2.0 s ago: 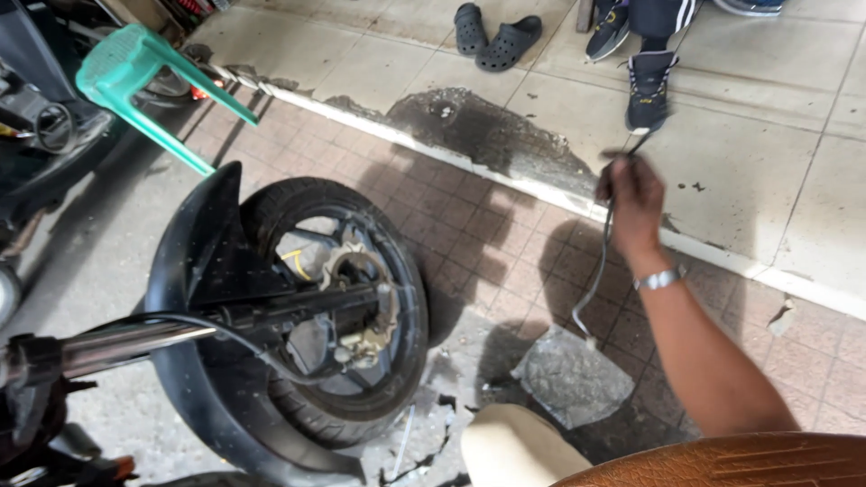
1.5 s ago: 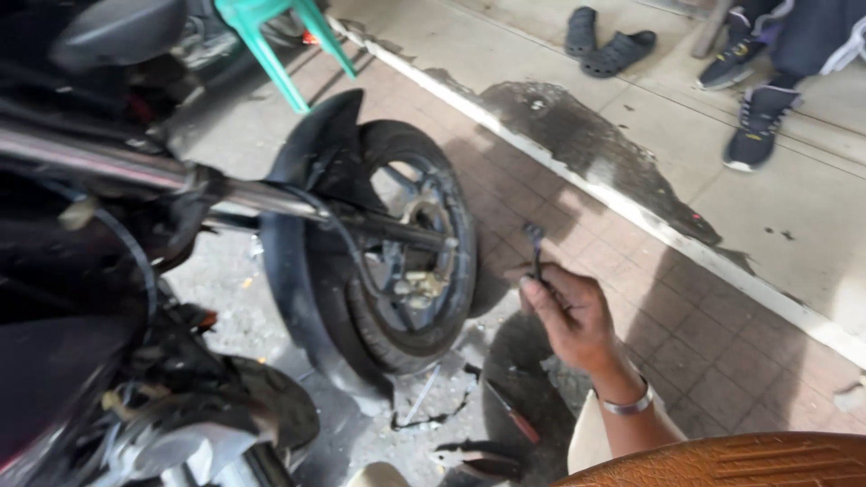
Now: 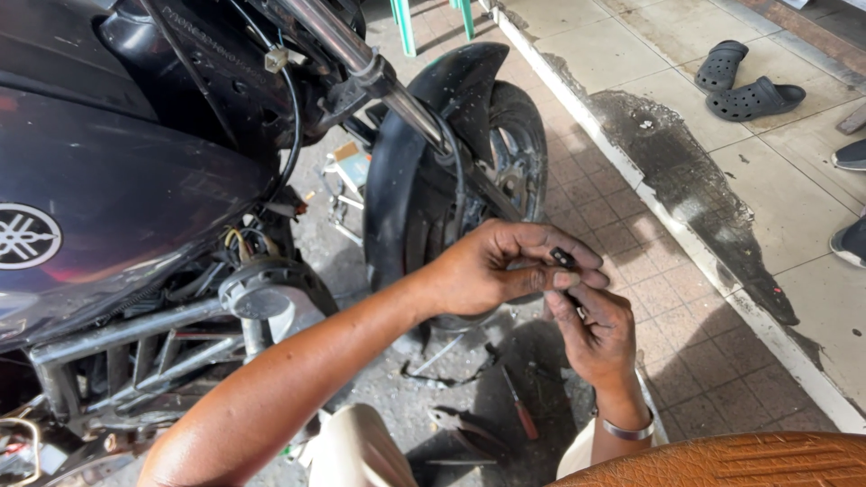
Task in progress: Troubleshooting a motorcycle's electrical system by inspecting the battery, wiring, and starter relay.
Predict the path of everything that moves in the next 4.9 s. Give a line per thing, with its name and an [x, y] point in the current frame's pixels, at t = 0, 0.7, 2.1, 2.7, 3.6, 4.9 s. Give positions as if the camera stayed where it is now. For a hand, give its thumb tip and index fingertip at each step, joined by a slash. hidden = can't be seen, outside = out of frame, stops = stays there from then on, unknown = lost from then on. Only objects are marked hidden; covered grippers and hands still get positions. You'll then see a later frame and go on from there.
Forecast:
black cable with small switch end: [571, 277] [573, 275] [583, 291] [583, 294] [580, 304] [561, 298]
left hand: [577, 285]/[602, 261] [586, 254]/[594, 255] [584, 296]/[596, 276] [586, 295]/[597, 276] [574, 300]/[581, 288] [566, 297]/[583, 281]
right hand: [551, 291]/[549, 294] [557, 298]/[552, 305] [603, 299]/[586, 295] [610, 302]/[587, 298] [606, 299]/[580, 308] [604, 298]/[573, 310]

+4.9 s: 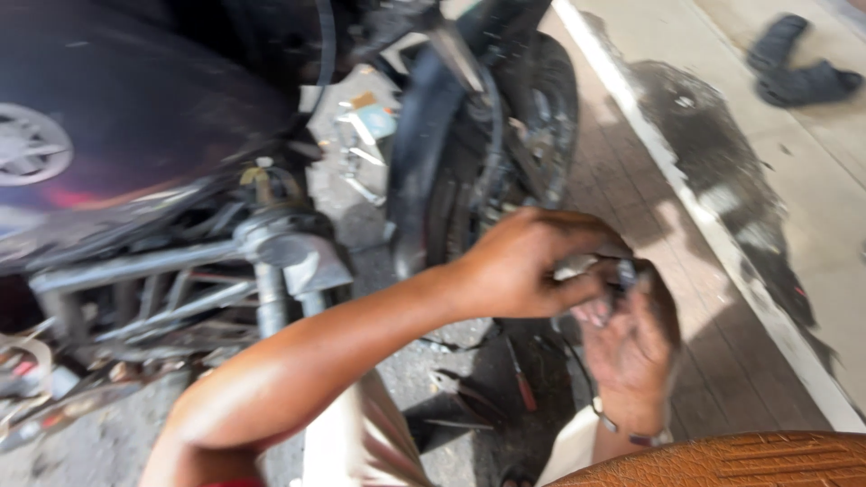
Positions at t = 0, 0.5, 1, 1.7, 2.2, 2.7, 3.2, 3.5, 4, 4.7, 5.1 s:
black cable with small switch end: [620, 275] hidden hidden outside outside outside outside hidden hidden hidden hidden
small black switch block: hidden hidden hidden outside outside outside outside outside [729, 297] [658, 288] [666, 295]
left hand: [609, 274]/[629, 258] [576, 239]/[598, 209] [562, 199]/[572, 171] [527, 213]/[543, 188] [523, 206]/[538, 185] [521, 209]/[539, 187] [549, 229]/[567, 212] [596, 285]/[621, 275] [632, 304]/[641, 294] [621, 305]/[636, 285] [614, 327]/[642, 278]

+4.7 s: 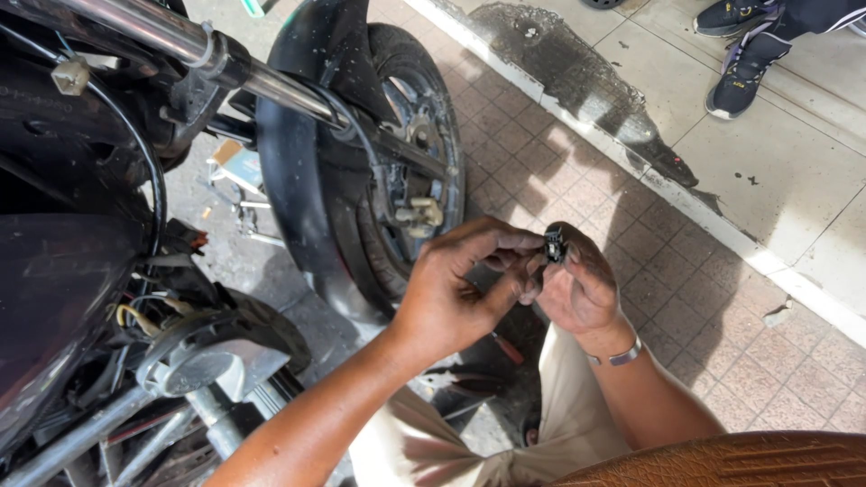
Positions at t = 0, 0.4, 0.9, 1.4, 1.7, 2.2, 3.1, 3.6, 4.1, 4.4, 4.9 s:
small black switch block: [553, 245] [561, 249] [568, 258] [573, 258] [574, 259] [576, 257] [604, 221] [557, 262] [565, 261] [586, 255] [585, 257]
left hand: [535, 264]/[539, 242] [539, 284]/[542, 233] [545, 287]/[549, 235] [549, 289]/[552, 238] [550, 290]/[550, 235] [547, 293]/[555, 236] [542, 266]/[531, 235] [543, 282]/[543, 249] [545, 278]/[547, 255] [536, 274]/[534, 259] [527, 281]/[528, 263]
right hand: [568, 253]/[544, 245] [574, 258]/[543, 250] [577, 253]/[547, 250] [576, 250]/[549, 240] [574, 250]/[546, 241] [582, 255]/[551, 248] [603, 234]/[581, 244] [570, 265]/[523, 273] [572, 244]/[554, 251] [630, 194]/[594, 214] outside

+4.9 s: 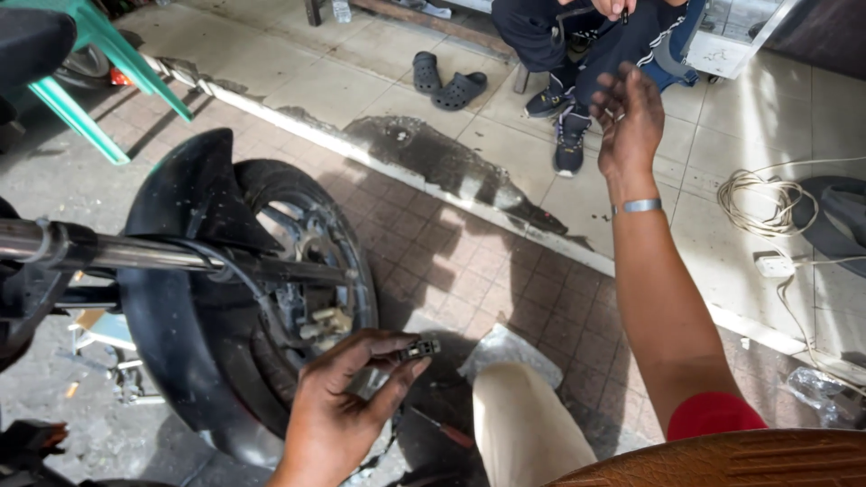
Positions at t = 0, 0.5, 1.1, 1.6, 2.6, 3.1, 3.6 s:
black cable with small switch end: hidden hidden hidden hidden hidden [639, 114] [526, 274]
small black switch block: [421, 348] [413, 342] [417, 344] [418, 343] [414, 349] [397, 349] [398, 356]
right hand: [635, 71]/[625, 68] [643, 25]/[624, 37] [641, 62]/[636, 73] [611, 74]/[625, 55] [624, 57]/[627, 55] [676, 58]/[684, 66] [526, 249]/[510, 251]

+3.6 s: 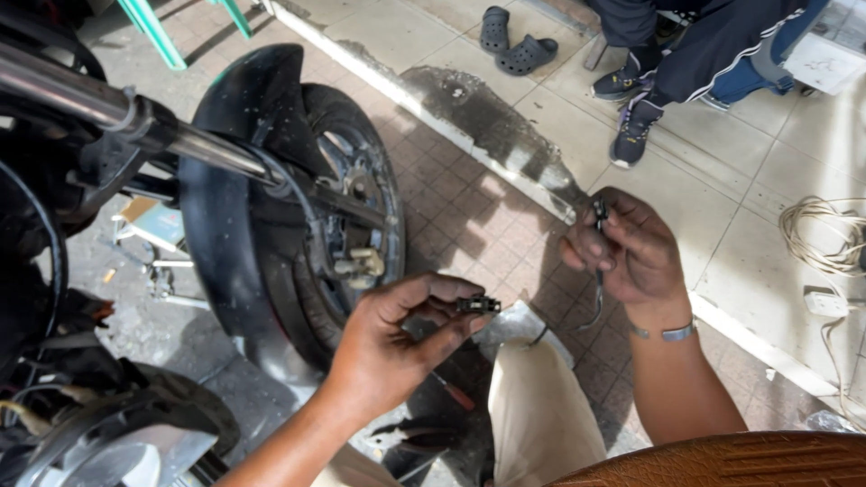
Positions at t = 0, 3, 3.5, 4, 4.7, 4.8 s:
black cable with small switch end: [599, 250] [543, 333] [454, 358] [421, 481] [433, 452] [432, 463]
small black switch block: [478, 304] [413, 378] [413, 378] [413, 378] hidden hidden
test probe with black taped handle and lead: hidden hidden hidden [498, 350] [613, 349] [606, 366]
left hand: [480, 324]/[473, 297] [418, 398]/[408, 382] [399, 339]/[410, 334] [423, 405]/[426, 402] [429, 419]/[451, 392] [427, 423]/[454, 397]
right hand: [606, 224]/[588, 223] [504, 279]/[518, 305] [442, 331]/[438, 337] [498, 361]/[501, 350] [580, 355]/[571, 365] [570, 377]/[569, 376]

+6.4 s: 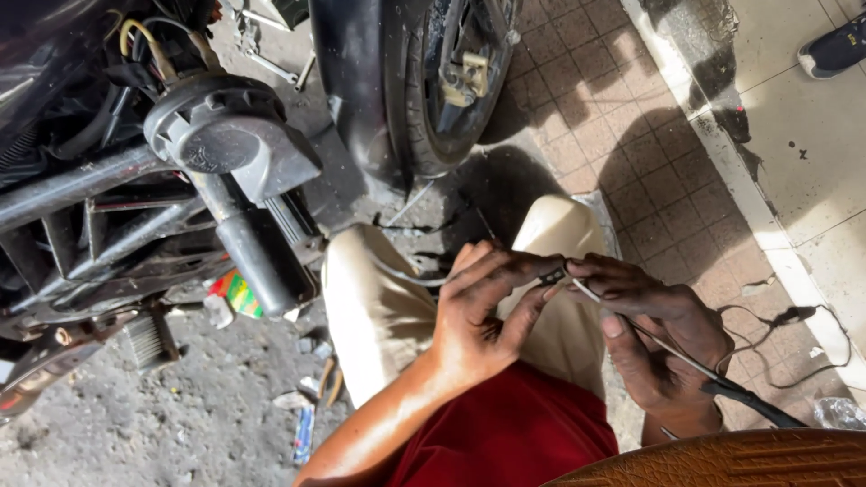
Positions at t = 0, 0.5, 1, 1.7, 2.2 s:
black cable with small switch end: [544, 279] [530, 290] [521, 287] stops
test probe with black taped handle and lead: [710, 379] [706, 359] [692, 349] [677, 330] [662, 342]
left hand: [549, 290]/[555, 264] [525, 298]/[532, 274] [518, 295]/[522, 276] [514, 294]/[527, 275] [515, 295]/[531, 280]
right hand: [609, 321]/[600, 295] [581, 315]/[571, 291] [571, 305]/[552, 288] [566, 296]/[543, 295] [567, 305]/[551, 297]

